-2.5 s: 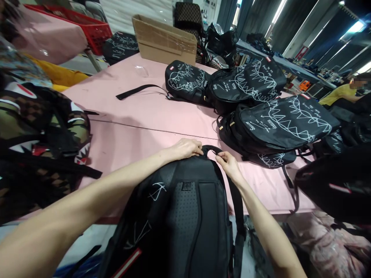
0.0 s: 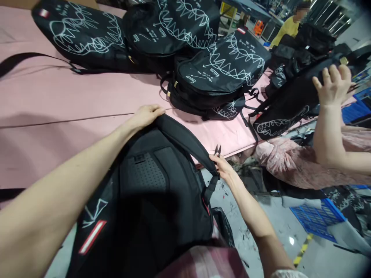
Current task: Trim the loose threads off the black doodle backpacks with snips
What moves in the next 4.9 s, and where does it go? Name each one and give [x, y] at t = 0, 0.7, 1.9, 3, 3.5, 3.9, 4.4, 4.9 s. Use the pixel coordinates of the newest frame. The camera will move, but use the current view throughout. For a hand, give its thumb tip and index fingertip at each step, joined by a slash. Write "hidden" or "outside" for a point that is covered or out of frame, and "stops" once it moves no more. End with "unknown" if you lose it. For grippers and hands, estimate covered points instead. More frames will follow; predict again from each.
black doodle backpack: [152, 202] [145, 213] [146, 189] [140, 191] [140, 191] [140, 191] [128, 200] [119, 230]
small thread snips: [218, 152] [216, 159] [111, 108] [122, 120] [122, 120] [102, 121] [68, 124] [104, 116]
left hand: [162, 109]/[162, 110] [53, 197]/[37, 174] [109, 125]/[109, 127] [107, 126]/[108, 129] [107, 127]/[108, 129] [85, 115]/[88, 110] [56, 140]/[61, 147] outside/[36, 245]
right hand: [207, 156]/[208, 159] [205, 164]/[204, 165] [117, 122]/[118, 120] [125, 121]/[124, 119] [124, 122]/[125, 120] unknown

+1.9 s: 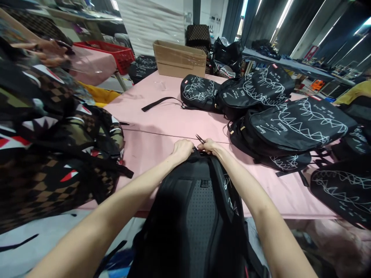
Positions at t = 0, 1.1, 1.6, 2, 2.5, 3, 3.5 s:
black doodle backpack: [196, 220] [193, 220] [192, 220] [193, 221] [191, 229] [181, 264] outside
small thread snips: [201, 141] [203, 150] [202, 150] [195, 149] [183, 149] [203, 150] [186, 234]
left hand: [193, 151]/[191, 152] [194, 153]/[192, 154] [193, 153]/[192, 154] [188, 143]/[188, 138] [177, 159]/[173, 163] [115, 244]/[136, 236] [136, 248]/[148, 240]

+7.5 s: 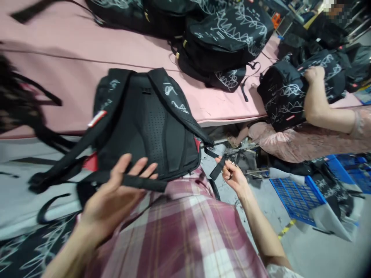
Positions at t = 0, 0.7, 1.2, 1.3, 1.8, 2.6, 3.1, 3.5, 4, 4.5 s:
black doodle backpack: [148, 127] [148, 129] [141, 129] [140, 129] [142, 128] [141, 127] [141, 128] [141, 127] [142, 127] [142, 123]
small thread snips: [230, 170] [225, 167] [186, 173] [185, 175] [184, 173] [180, 171] [182, 168] [198, 162] [201, 138] [200, 139]
left hand: [129, 165]/[135, 153] [160, 155]/[174, 154] [173, 149]/[184, 152] [173, 148]/[184, 152] [173, 146]/[183, 149] [176, 146]/[185, 148] [176, 146]/[185, 148] [172, 144]/[183, 146] [170, 157]/[175, 165] [176, 139]/[177, 142]
right hand: [227, 163]/[224, 161] [223, 168]/[225, 164] [187, 175]/[186, 173] [185, 176]/[184, 173] [185, 174]/[183, 171] [184, 173]/[183, 170] [184, 169]/[183, 166] [191, 163]/[189, 163] [184, 142]/[188, 152] [190, 141]/[193, 134]

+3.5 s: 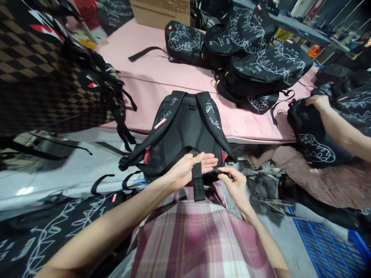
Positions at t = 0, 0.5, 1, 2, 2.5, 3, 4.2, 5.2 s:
small thread snips: [223, 174] [230, 153] [227, 153] [222, 151] [236, 146] [233, 150] [219, 156] [249, 166]
left hand: [206, 154]/[213, 157] [202, 164]/[203, 172] [210, 150]/[208, 152] [209, 150]/[209, 152] [213, 154]/[215, 156] [213, 148]/[214, 150] [211, 149]/[211, 153] [200, 187]/[200, 194]
right hand: [217, 174]/[215, 173] [215, 153]/[216, 163] [219, 153]/[222, 148] [217, 150]/[217, 149] [222, 147]/[221, 145] [230, 151]/[231, 147] [222, 157]/[220, 155] [242, 162]/[241, 163]

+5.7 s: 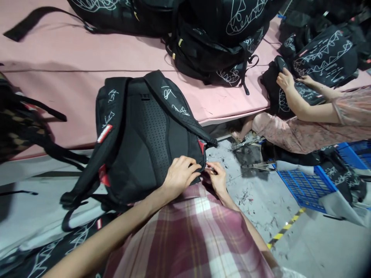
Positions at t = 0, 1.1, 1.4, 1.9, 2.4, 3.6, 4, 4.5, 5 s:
black doodle backpack: [151, 137] [154, 139] [153, 139] [152, 139] [151, 140] [172, 131] [166, 135] [161, 137] [151, 137]
small thread snips: [209, 169] [208, 175] [208, 174] [233, 183] [203, 176] [218, 153] [221, 153] [215, 155] [207, 156]
left hand: [198, 173]/[200, 169] [203, 164]/[202, 169] [205, 167]/[203, 173] [188, 169]/[193, 158] [170, 186]/[171, 171] unknown
right hand: [207, 168]/[205, 166] [210, 176]/[209, 175] [210, 176]/[210, 176] [225, 179]/[227, 177] [196, 173]/[199, 176] [213, 152]/[213, 148] [214, 153]/[213, 149] [208, 154]/[205, 151] [204, 154]/[201, 152]

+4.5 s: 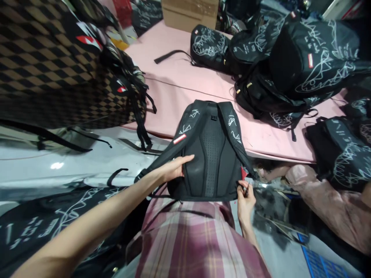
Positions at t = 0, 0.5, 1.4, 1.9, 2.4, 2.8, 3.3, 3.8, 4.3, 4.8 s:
black doodle backpack: [210, 152] [202, 149] [200, 149] [197, 146] [195, 148] [198, 150] [201, 149] [202, 148] [204, 150] [207, 148]
small thread snips: [246, 190] [239, 187] [229, 172] [184, 139] [190, 138] [210, 122] [221, 116] [224, 133] [228, 138] [228, 133]
left hand: [194, 155]/[197, 158] [191, 167]/[192, 170] [177, 140]/[180, 137] [175, 135]/[176, 140] [169, 128]/[169, 131] [194, 102]/[199, 102] [213, 109]/[208, 112] [211, 118]/[208, 118] [211, 130]/[212, 130] [217, 125]/[217, 128]
right hand: [240, 186]/[238, 181] [236, 183]/[233, 180] [222, 168]/[223, 163] [185, 140]/[187, 141] [192, 140]/[193, 139] [207, 120]/[204, 123] [225, 116]/[222, 119] [222, 127]/[223, 133] [228, 135]/[220, 134] [228, 129]/[222, 129]

